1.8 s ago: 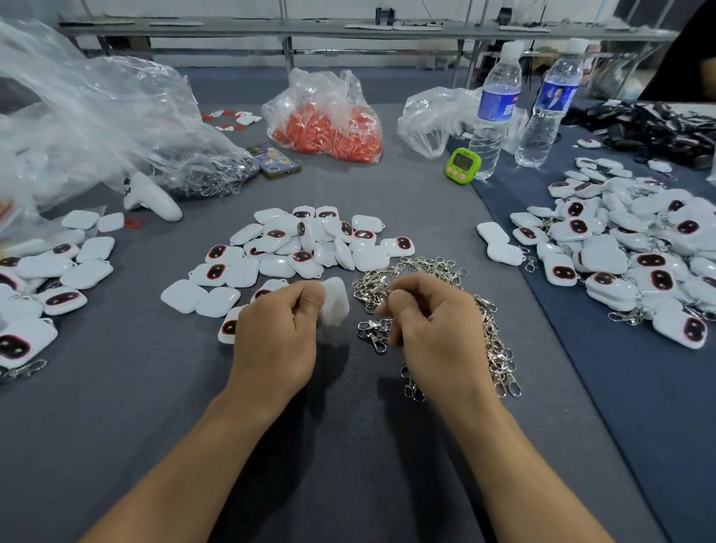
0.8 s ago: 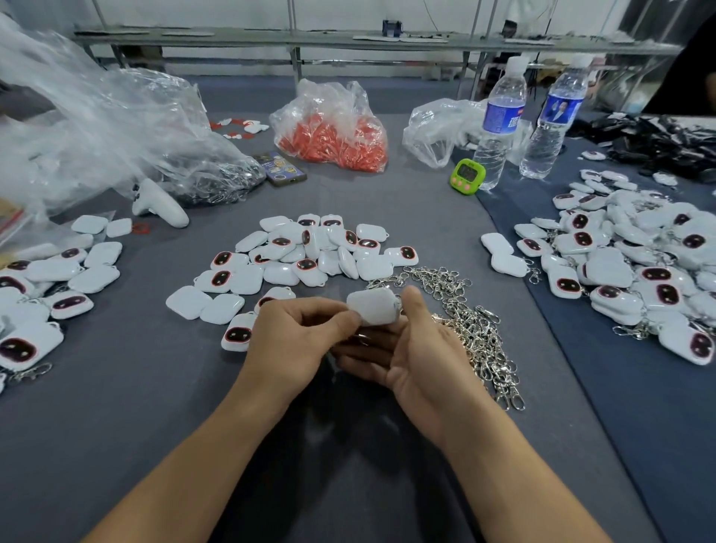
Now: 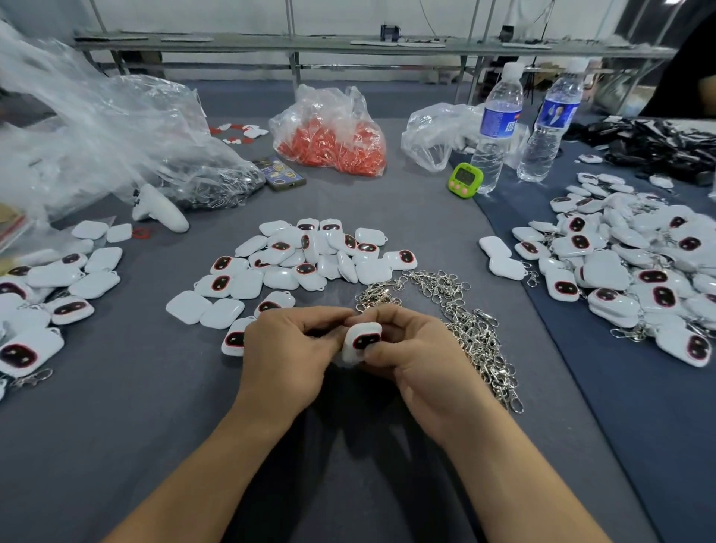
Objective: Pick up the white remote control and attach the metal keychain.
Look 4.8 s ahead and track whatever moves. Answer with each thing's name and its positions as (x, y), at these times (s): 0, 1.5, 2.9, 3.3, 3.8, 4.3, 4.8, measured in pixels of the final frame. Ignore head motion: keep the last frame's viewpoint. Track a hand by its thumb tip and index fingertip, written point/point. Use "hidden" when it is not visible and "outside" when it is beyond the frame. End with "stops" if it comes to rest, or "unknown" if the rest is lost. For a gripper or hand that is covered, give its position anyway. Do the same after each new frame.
white remote control: (362, 340) (398, 340) (430, 354) (396, 330) (383, 338) (381, 341) (384, 332)
metal keychain clasp: hidden (365, 346) hidden hidden (360, 356) (358, 358) (352, 363)
left hand: (353, 328)/(359, 311) (363, 337)/(365, 320) (321, 321)/(317, 323) (356, 358)/(354, 351) (360, 360)/(365, 351) (358, 356)/(362, 349) (352, 347)/(359, 335)
right hand: (362, 365)/(352, 331) (368, 334)/(362, 337) (398, 307)/(388, 322) (393, 346)/(387, 307) (385, 341)/(373, 321) stops

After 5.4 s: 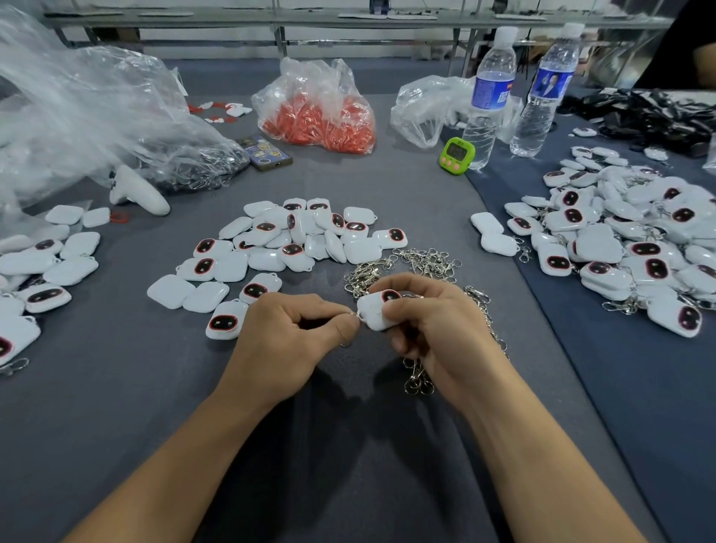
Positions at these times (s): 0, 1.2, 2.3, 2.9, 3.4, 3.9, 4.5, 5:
white remote control: (380, 309) (371, 304) (376, 297) (378, 302) (468, 244) (506, 265) stops
white remote control: (260, 288) (260, 288) (260, 288) (260, 288) (260, 288) (265, 281) (299, 298) (331, 292)
metal keychain clasp: (351, 327) (347, 323) (352, 332) (352, 320) (437, 296) (535, 270) stops
left hand: (355, 320)/(361, 319) (348, 320)/(345, 334) (356, 312)/(367, 321) (356, 322)/(363, 308) (339, 308)/(345, 308) (294, 304)/(281, 276) (305, 300)/(305, 271) (339, 284)/(353, 287)
right hand: (382, 315)/(367, 297) (368, 313)/(359, 292) (376, 304)/(366, 280) (377, 311)/(366, 288) (458, 258)/(459, 249) (424, 285)/(419, 270) (396, 274)/(428, 246) (360, 300)/(356, 270)

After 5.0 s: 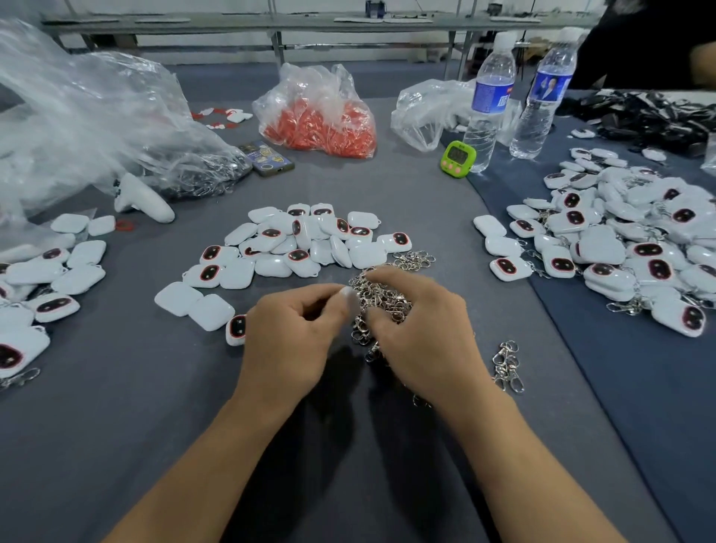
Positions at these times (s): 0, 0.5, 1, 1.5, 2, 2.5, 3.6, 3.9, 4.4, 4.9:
white remote control: (345, 299) (416, 286) (411, 290) (344, 352) (393, 315) (405, 310) (398, 321) (396, 316) (386, 315) (385, 323)
metal keychain clasp: hidden (377, 335) (358, 310) (308, 286) (354, 331) (364, 323) (362, 336) hidden hidden hidden
left hand: (348, 290)/(363, 293) (383, 343)/(385, 316) (355, 312)/(357, 309) (297, 280)/(297, 277) (350, 318)/(358, 303) (357, 324)/(366, 312) (360, 338)/(365, 338) (333, 329)/(332, 328) (361, 343)/(364, 330) (361, 341)/(362, 339)
right hand: (369, 305)/(363, 275) (405, 298)/(409, 282) (398, 304)/(400, 292) (333, 341)/(323, 352) (361, 324)/(360, 312) (372, 313)/(367, 317) (366, 326)/(358, 327) (383, 323)/(390, 305) (381, 313)/(379, 297) (385, 325)/(377, 308)

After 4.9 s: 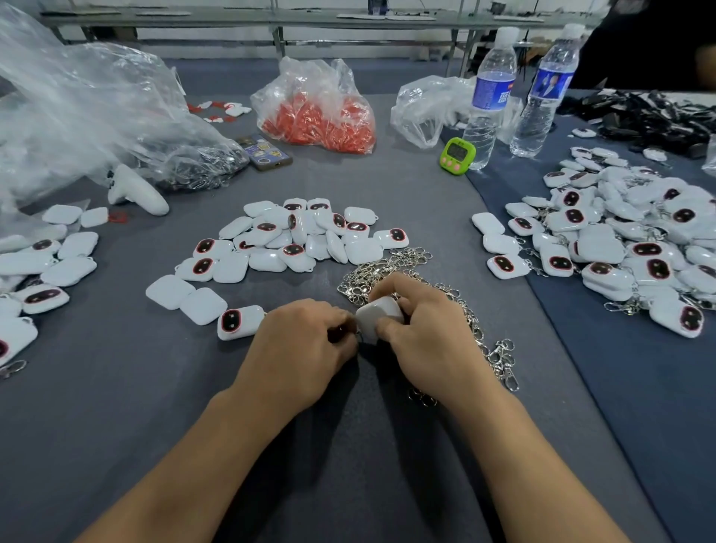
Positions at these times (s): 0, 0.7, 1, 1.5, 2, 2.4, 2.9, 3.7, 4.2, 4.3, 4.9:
white remote control: (378, 319) (389, 307) (386, 310) (388, 302) (388, 300) (385, 305) (391, 295) (381, 306) (389, 296) (388, 299) (420, 283)
metal keychain clasp: hidden (365, 314) (358, 336) (363, 332) (365, 329) (358, 318) (361, 326) (359, 330) (358, 333) (359, 314) (398, 307)
left hand: (355, 337)/(356, 335) (371, 313)/(372, 307) (363, 328)/(366, 317) (363, 313)/(374, 313) (365, 310)/(376, 317) (358, 323)/(346, 342) (369, 303)/(374, 326) (353, 324)/(341, 344) (364, 306)/(360, 334) (362, 316)/(348, 342) (350, 311)/(350, 293)
right hand: (379, 321)/(372, 304) (391, 312)/(381, 296) (388, 314)/(378, 297) (389, 307)/(377, 288) (388, 303)/(378, 287) (383, 310)/(373, 292) (389, 300)/(378, 282) (382, 308)/(368, 293) (386, 300)/(375, 282) (384, 304)/(372, 286) (418, 289)/(408, 273)

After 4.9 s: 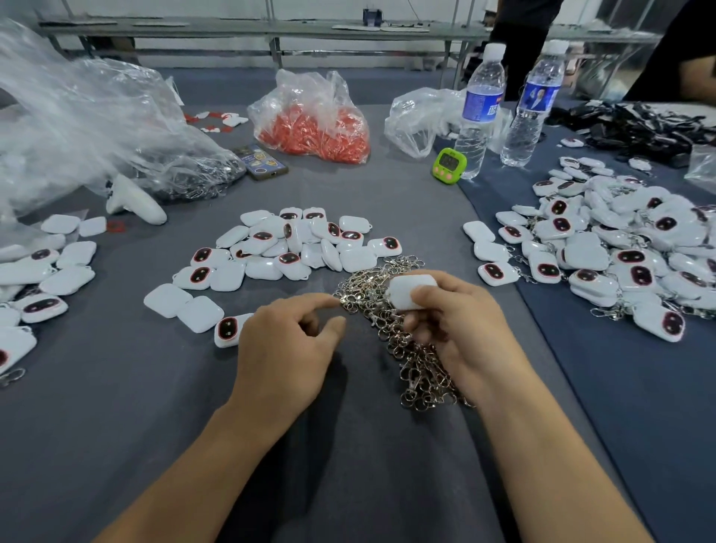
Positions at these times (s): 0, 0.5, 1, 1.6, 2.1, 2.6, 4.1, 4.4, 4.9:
white remote control: (411, 291) (535, 279) stops
white remote control: (233, 329) (283, 326) (330, 322) (328, 324) (328, 326) (358, 302) (402, 306) (385, 313) (384, 318)
metal keychain clasp: hidden hidden hidden hidden (308, 297) (322, 304) (350, 319) (345, 316) (346, 331)
left hand: (344, 318)/(344, 301) (255, 343)/(275, 315) (347, 327)/(358, 293) (306, 292)/(313, 285) (293, 292)/(301, 286) (305, 295)/(307, 290) (344, 314)/(348, 304) (342, 315)/(347, 308) (341, 322)/(350, 312)
right hand: (410, 297)/(400, 280) (396, 310)/(396, 276) (386, 304)/(381, 305) (369, 320)/(355, 320) (322, 324)/(328, 305) (359, 306)/(361, 264) (354, 318)/(373, 308) (345, 318)/(346, 310) (351, 320)/(348, 317)

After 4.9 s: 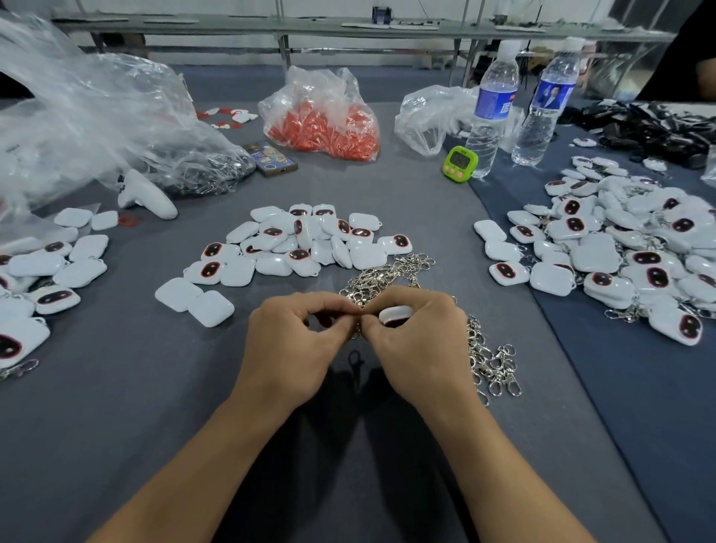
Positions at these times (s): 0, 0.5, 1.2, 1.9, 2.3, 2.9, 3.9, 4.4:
white remote control: (396, 316) (407, 311) (404, 317) (419, 296) (401, 296) (374, 322) (390, 318) (387, 317)
metal keychain clasp: (357, 328) (363, 331) (363, 344) hidden hidden hidden (366, 323) (363, 325)
left hand: (352, 318)/(361, 309) (359, 322)/(363, 316) (357, 338)/(364, 336) (316, 315)/(308, 320) (351, 340)/(346, 337) (355, 338)/(359, 330) (363, 325)/(369, 307) (365, 329)/(365, 320)
right hand: (362, 317)/(360, 314) (369, 319)/(364, 313) (366, 333)/(365, 333) (401, 307)/(396, 281) (385, 300)/(384, 281) (369, 317)/(369, 303) (389, 311)/(386, 307) (387, 309)/(381, 304)

